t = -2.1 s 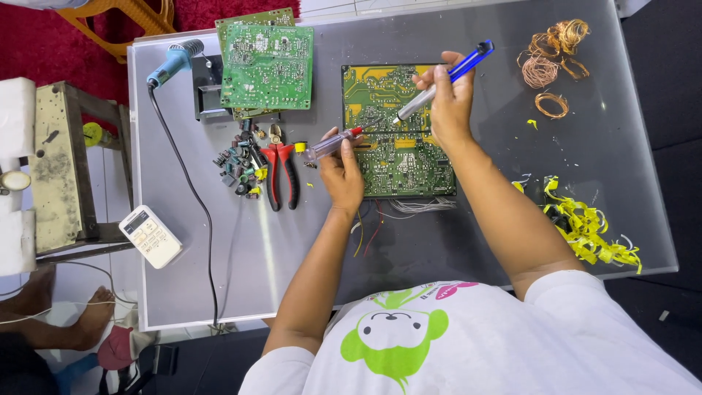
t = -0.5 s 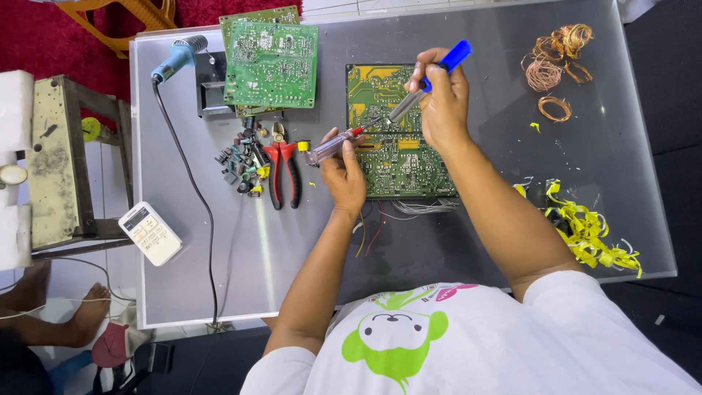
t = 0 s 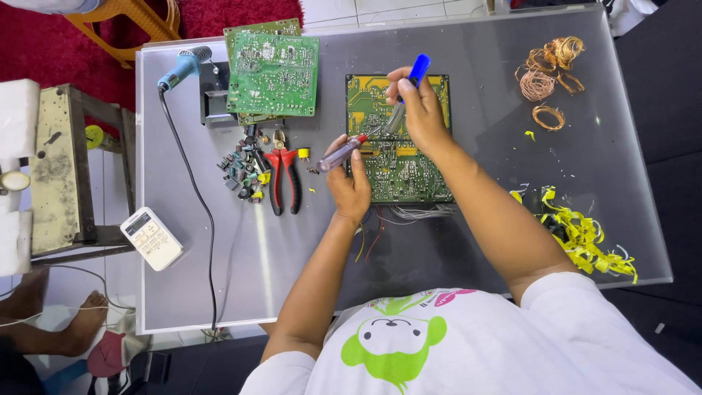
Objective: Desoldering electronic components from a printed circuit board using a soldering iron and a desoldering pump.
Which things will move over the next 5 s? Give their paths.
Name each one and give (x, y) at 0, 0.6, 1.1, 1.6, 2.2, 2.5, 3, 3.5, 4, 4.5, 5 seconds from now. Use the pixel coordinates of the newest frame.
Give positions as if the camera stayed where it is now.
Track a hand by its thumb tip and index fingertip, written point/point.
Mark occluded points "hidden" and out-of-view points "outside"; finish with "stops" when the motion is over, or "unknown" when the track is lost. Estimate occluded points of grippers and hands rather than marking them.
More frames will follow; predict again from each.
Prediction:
blue and silver desoldering pump: (406, 97) (389, 92) (371, 86) (369, 105) (362, 118) (361, 122) (349, 132) (346, 127) (347, 120) (356, 121) (353, 131)
screwdriver with clear and red handle: (350, 148) (381, 122) (384, 99) (447, 109) (455, 151) (451, 162) (448, 163) stops
left hand: (354, 153)/(347, 137) (393, 127)/(389, 111) (393, 107)/(385, 89) (379, 112)/(382, 95) (369, 110)/(374, 105) (372, 111)/(368, 104) (353, 117)/(358, 113) (338, 105)/(339, 88) (340, 103)/(324, 81) (368, 114)/(355, 92) (364, 123)/(361, 109)
right hand: (403, 83)/(389, 80) (379, 105)/(388, 94) (387, 118)/(383, 96) (436, 116)/(438, 106) (452, 146)/(457, 142) (446, 160)/(448, 154) stops

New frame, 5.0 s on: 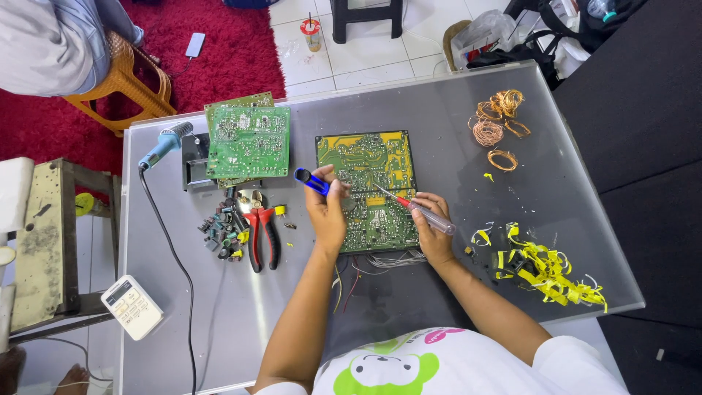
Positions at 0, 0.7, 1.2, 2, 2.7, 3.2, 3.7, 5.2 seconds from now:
blue and silver desoldering pump: (325, 189) (311, 197) (313, 197) (319, 202) (315, 212) (311, 200) (309, 199) (317, 192)
screwdriver with clear and red handle: (415, 208) (414, 207) (414, 208) (419, 210) (418, 210) (418, 209) (419, 208) (402, 200)
left hand: (334, 181)/(331, 169) (303, 183)/(292, 162) (319, 187)/(306, 173) (324, 193)/(313, 178) (283, 204)/(325, 209) (303, 189)/(292, 168) (317, 192)/(303, 176) (319, 184)/(311, 170)
right hand: (413, 210)/(413, 203) (414, 210)/(413, 204) (420, 208)/(413, 203) (435, 206)/(414, 207) (434, 205)/(415, 209) (433, 204)/(415, 209) (433, 200)/(418, 204) (413, 197)/(407, 191)

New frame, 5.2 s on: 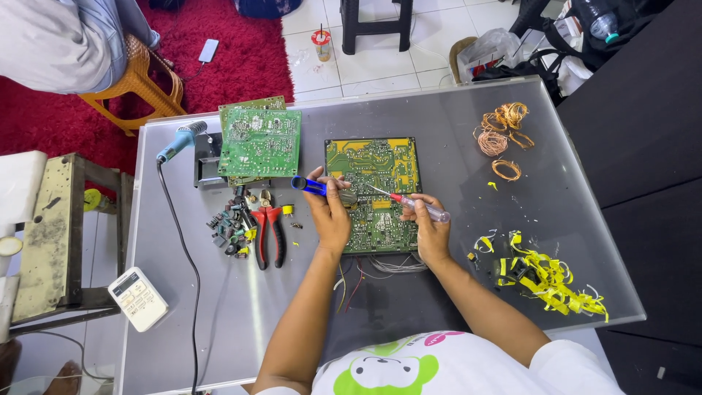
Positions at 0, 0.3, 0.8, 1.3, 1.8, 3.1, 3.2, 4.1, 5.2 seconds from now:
blue and silver desoldering pump: (326, 191) (321, 195) (320, 199) (320, 197) (317, 196) (319, 195) (316, 198) (310, 191) (321, 194)
left hand: (329, 183)/(322, 169) (321, 185)/(326, 178) (307, 190)/(315, 173) (324, 190)/(313, 173) (323, 187)/(311, 172) (287, 195)/(328, 183) (281, 193)/(324, 191) (318, 183)/(300, 169) (323, 190)/(324, 176)

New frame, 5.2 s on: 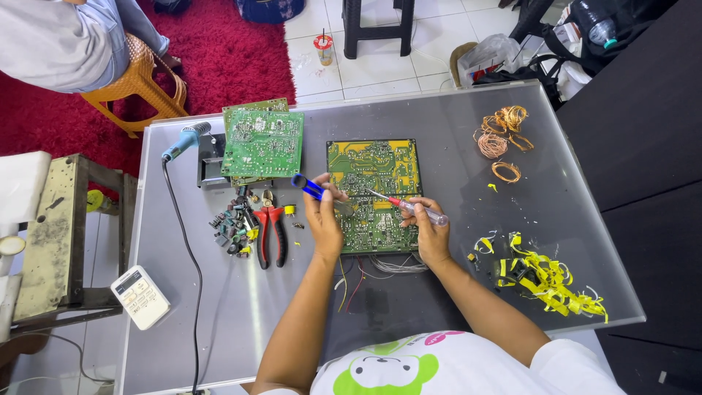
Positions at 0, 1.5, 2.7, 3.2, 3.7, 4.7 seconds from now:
blue and silver desoldering pump: (322, 194) (316, 188) (340, 177) (343, 183) (333, 188) (326, 181)
left hand: (325, 191)/(326, 177) (320, 182)/(310, 167) (348, 175)/(339, 158) (353, 182)/(354, 169) (329, 179)/(332, 163) (333, 179)/(324, 161)

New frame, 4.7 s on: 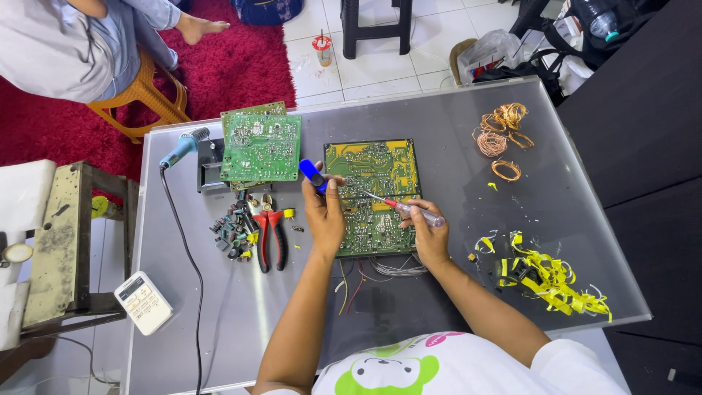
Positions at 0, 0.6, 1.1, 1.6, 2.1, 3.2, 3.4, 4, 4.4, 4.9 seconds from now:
blue and silver desoldering pump: (324, 185) (334, 184) (332, 194) (331, 198) (318, 195) (309, 210) (308, 208) (325, 213) (328, 217) (318, 206)
left hand: (330, 183)/(321, 166) (340, 184)/(334, 168) (337, 195)/(343, 181) (323, 189)/(338, 181) (308, 188)/(303, 168) (312, 208)/(306, 194) (312, 207)/(303, 195) (335, 211)/(329, 201) (337, 216)/(333, 207) (325, 205)/(320, 196)
right hand: (414, 207)/(409, 202) (417, 206)/(410, 202) (416, 205)/(409, 203) (416, 205)/(409, 203) (410, 210)/(403, 208) (418, 205)/(408, 204) (420, 203)/(414, 199) (415, 204)/(407, 203) (419, 203)/(411, 202) (399, 215)/(399, 204)

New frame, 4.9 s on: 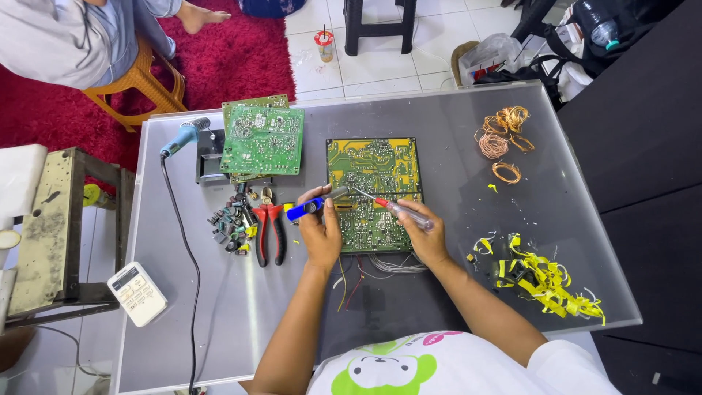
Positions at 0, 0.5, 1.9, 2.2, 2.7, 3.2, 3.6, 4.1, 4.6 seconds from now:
screwdriver with clear and red handle: (394, 207) (407, 205) (410, 201) (421, 199) (428, 196) (432, 197) (427, 199) stops
left hand: (327, 200)/(322, 191) (319, 191)/(315, 183) (334, 196)/(318, 185) (335, 196)/(320, 185) (338, 196)/(323, 184) stops
right hand: (399, 213)/(400, 203) (419, 201)/(414, 198) (422, 195)/(419, 196) (437, 191)/(430, 195) (449, 191)/(439, 194) (453, 190)/(441, 195) (447, 191)/(436, 196) stops

